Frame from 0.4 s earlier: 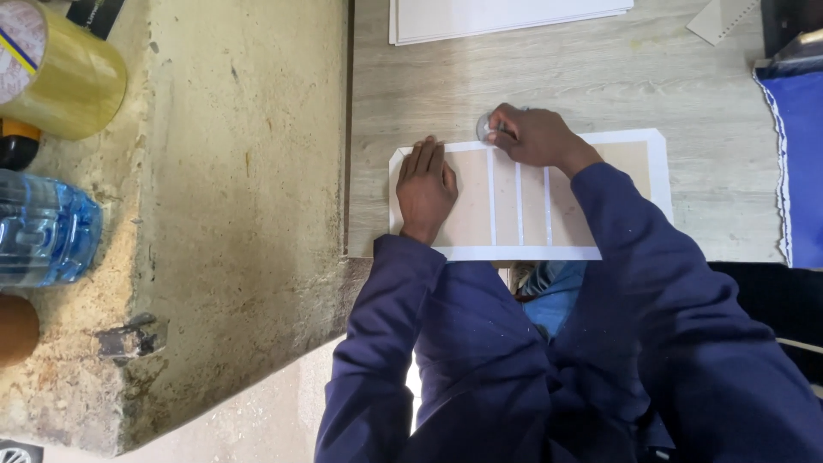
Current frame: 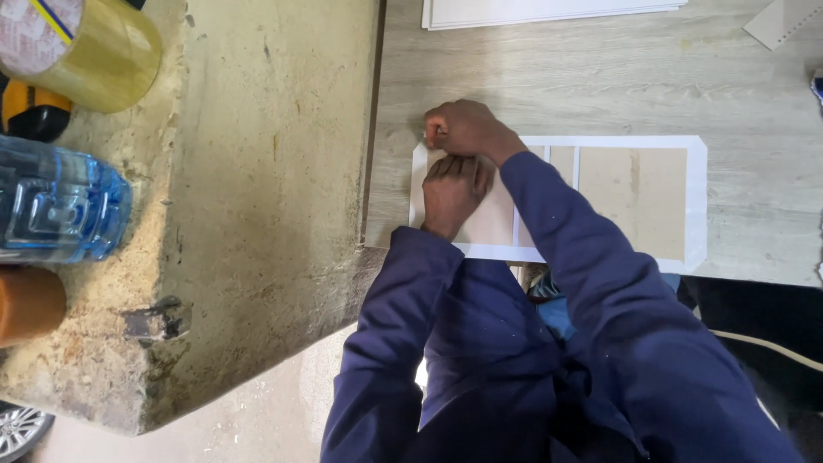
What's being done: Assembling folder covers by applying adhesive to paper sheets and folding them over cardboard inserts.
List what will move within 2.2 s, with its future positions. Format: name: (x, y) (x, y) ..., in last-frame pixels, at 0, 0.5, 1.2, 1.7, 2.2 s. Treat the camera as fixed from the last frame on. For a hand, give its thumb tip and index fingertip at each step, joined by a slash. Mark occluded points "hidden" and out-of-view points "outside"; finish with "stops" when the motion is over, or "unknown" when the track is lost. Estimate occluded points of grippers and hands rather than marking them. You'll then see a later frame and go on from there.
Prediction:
cardboard folder cover with white paper border: (558, 201) (558, 201) (551, 201) (534, 257) (524, 283)
small grey cloth: (528, 128) (542, 132) (706, 89) stops
left hand: (475, 167)/(470, 166) (468, 167)/(469, 164) (519, 305)/(526, 294) (395, 242)/(384, 231) (420, 195)/(384, 186)
right hand: (428, 142)/(431, 141) (552, 151)/(556, 144) (538, 156)/(555, 111) (556, 216)/(583, 195) (553, 254)/(587, 248)

